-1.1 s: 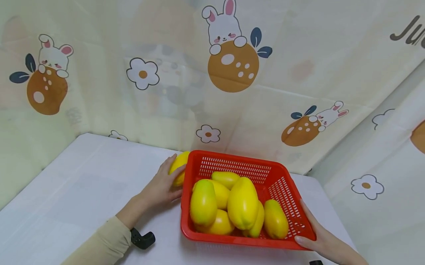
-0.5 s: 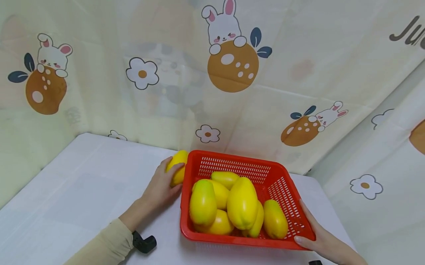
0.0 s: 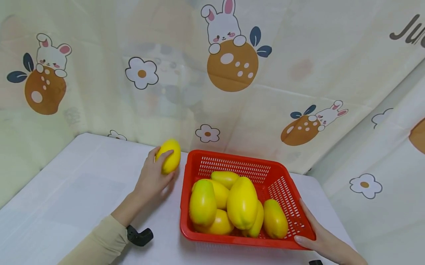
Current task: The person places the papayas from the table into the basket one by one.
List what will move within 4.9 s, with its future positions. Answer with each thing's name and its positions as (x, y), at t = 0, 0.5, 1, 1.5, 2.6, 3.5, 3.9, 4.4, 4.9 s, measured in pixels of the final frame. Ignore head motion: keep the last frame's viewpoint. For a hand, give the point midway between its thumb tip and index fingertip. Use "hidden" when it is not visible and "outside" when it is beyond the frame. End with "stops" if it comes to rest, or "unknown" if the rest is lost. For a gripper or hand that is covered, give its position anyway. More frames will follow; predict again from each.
yellow papaya: (168, 157) (160, 143) (159, 137) (165, 137) (194, 156) (221, 188) (230, 199) (235, 202) (235, 193)
left hand: (182, 162) (174, 149) (175, 145) (179, 146) (204, 164) (224, 195) (231, 209) (236, 217) (235, 206)

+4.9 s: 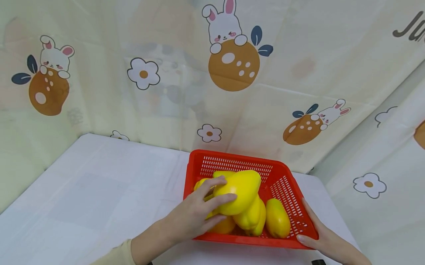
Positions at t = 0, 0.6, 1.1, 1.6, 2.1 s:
yellow papaya: (236, 192) (229, 185) (218, 166) stops
left hand: (237, 206) (233, 198) (231, 203) (233, 210) unknown

